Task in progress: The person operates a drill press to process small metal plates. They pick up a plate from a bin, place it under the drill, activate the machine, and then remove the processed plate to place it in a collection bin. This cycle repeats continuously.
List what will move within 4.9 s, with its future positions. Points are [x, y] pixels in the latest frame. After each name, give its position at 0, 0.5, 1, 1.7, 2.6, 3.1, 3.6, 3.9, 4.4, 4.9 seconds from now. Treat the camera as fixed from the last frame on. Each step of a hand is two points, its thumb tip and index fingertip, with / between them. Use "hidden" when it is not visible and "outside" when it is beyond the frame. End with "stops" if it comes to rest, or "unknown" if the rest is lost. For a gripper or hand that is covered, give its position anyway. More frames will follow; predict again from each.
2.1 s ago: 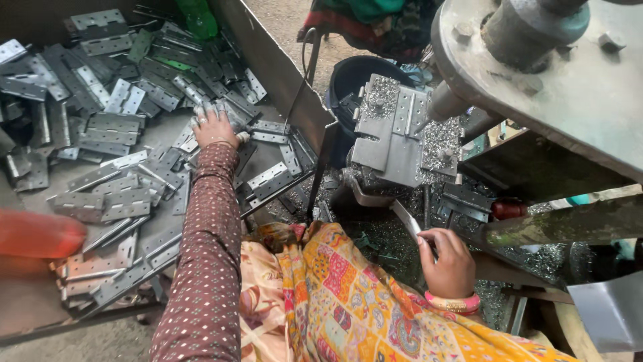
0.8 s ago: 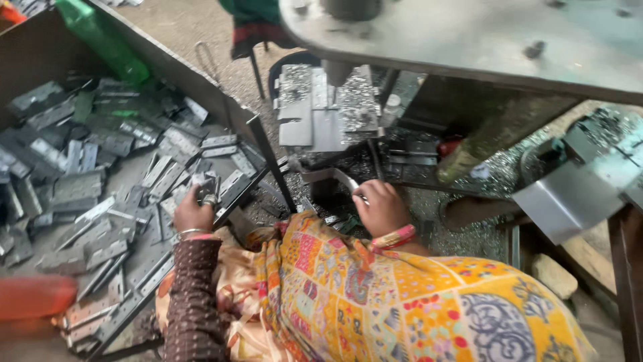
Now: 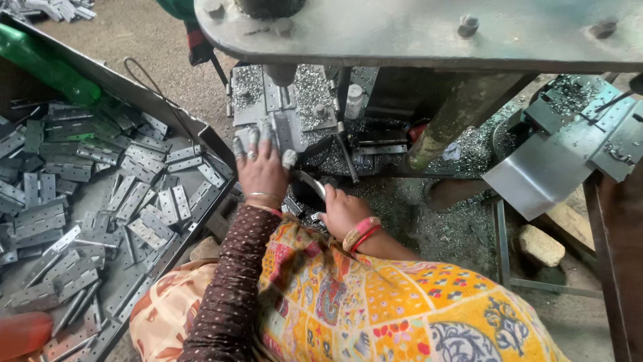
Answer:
bent metal drill press lever: [308, 181] [314, 189] [312, 187] [315, 196] [310, 184] [312, 184] [310, 183] [310, 181] [313, 189] [314, 193]
steel hinge plate: [280, 132] [281, 119] [282, 110] [278, 101] [279, 114] [278, 131] [264, 131] [281, 119] [276, 113] [279, 108]
left hand: [287, 160]/[273, 131] [283, 140]/[279, 129] [287, 137]/[281, 124] [281, 134]/[277, 127] [282, 143]/[281, 127] [273, 139]/[264, 136] [282, 156]/[259, 139] [288, 138]/[279, 115] [280, 137]/[276, 122] [280, 138]/[277, 122]
right hand: [321, 216]/[330, 195] [330, 223]/[339, 211] [322, 221]/[337, 209] [326, 228]/[338, 220] [321, 202]/[330, 183] [326, 199]/[328, 181] [323, 204]/[327, 187] [321, 218]/[331, 194] [323, 221]/[337, 207] [324, 224]/[339, 214]

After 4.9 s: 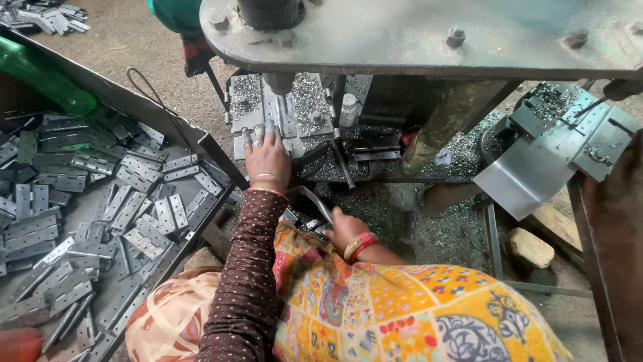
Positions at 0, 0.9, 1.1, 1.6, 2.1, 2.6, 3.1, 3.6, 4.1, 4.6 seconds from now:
bent metal drill press lever: [313, 198] [316, 197] [313, 198] [301, 185] [302, 185] [303, 188] [307, 189] [306, 188] [314, 201] [312, 195]
steel hinge plate: [278, 116] [278, 101] [277, 104] [274, 95] [274, 95] [274, 95] [274, 95] [274, 95] hidden hidden
steel hinge plate: [172, 213] [172, 213] [172, 213] [171, 207] [162, 200] [176, 196] [238, 132] [282, 142] [280, 126] [277, 111]
left hand: [280, 145]/[276, 129] [279, 126]/[276, 117] [283, 135]/[280, 128] [179, 216]/[155, 203] [204, 206]/[174, 197] [205, 206]/[181, 192] [251, 146]/[230, 126] [283, 171]/[277, 150] [274, 148]/[273, 128] [277, 137]/[276, 134]
right hand: [325, 229]/[338, 218] [328, 228]/[341, 220] [327, 231]/[341, 223] [321, 202]/[323, 190] [325, 204]/[326, 196] [323, 206]/[324, 198] [322, 211]/[326, 201] [318, 225]/[327, 198] [329, 232]/[338, 221] [324, 223]/[336, 214]

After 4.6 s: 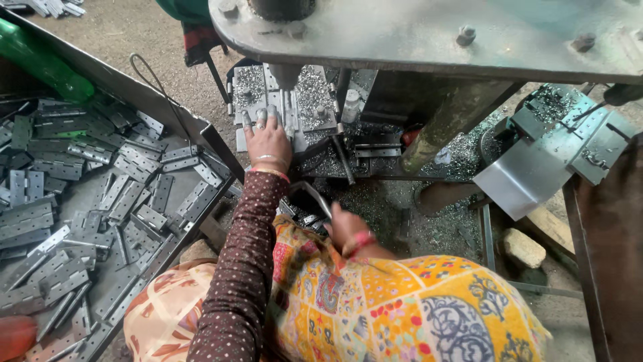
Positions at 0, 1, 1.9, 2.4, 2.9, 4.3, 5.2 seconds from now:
steel hinge plate: [282, 110] [280, 99] [296, 155] [264, 139] [282, 128] [280, 107] [276, 97]
left hand: [281, 136]/[280, 132] [277, 121]/[276, 112] [286, 161]/[284, 154] [277, 150]/[256, 137] [286, 147]/[280, 132] [278, 139]/[276, 119] [234, 178]/[221, 161]
right hand: [325, 222]/[336, 214] [320, 217]/[334, 206] [329, 200]/[334, 180] [329, 201]/[332, 183] [324, 211]/[331, 191] [323, 231]/[335, 223] [326, 210]/[331, 194]

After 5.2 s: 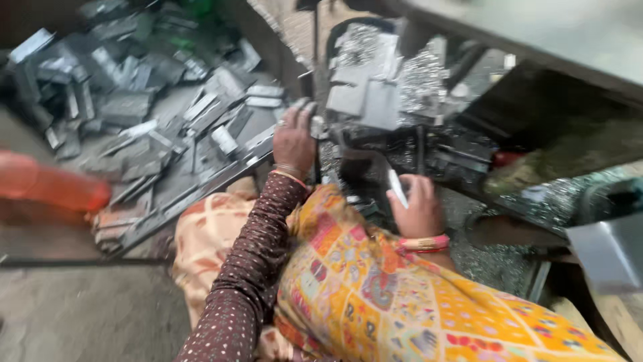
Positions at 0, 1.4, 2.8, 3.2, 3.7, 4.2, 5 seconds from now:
bent metal drill press lever: [388, 171] [380, 167] [374, 173] [374, 179] [374, 180] [387, 171] [387, 170]
steel hinge plate: hidden [370, 103] [381, 86] [383, 78] [384, 71] [382, 123] [357, 92]
left hand: [310, 131]/[304, 111] [358, 128]/[362, 99] [371, 106]/[370, 91] [375, 105]/[370, 92] [374, 93]/[374, 83] [365, 142]/[368, 127] [360, 117]/[347, 97]
right hand: [390, 195]/[402, 181] [383, 199]/[396, 180] [374, 206]/[391, 201] [374, 217]/[389, 212] [376, 214]/[389, 210] [393, 190]/[410, 172] [394, 192]/[407, 175]

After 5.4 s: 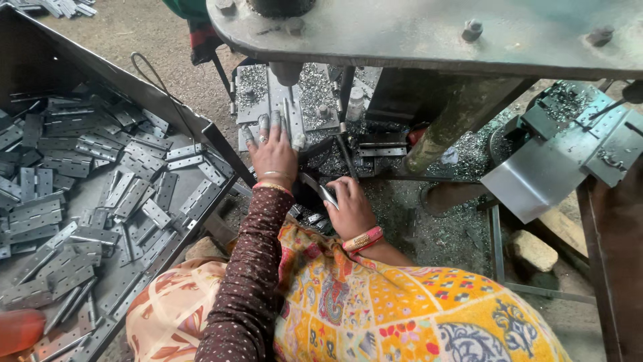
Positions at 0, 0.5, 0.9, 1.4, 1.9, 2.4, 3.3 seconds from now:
steel hinge plate: [285, 120] [285, 119] [285, 119] [284, 118] [285, 105] [285, 99] [278, 87]
left hand: [292, 143]/[284, 127] [287, 139]/[283, 129] [288, 143]/[284, 136] [285, 142]/[279, 131] [287, 138]/[283, 126] [287, 133]/[282, 123] [206, 166]/[200, 153]
right hand: [326, 203]/[331, 185] [325, 216]/[336, 201] [324, 216]/[338, 202] [326, 223]/[341, 211] [328, 224]/[341, 215] [328, 229]/[341, 220] [327, 210]/[334, 195]

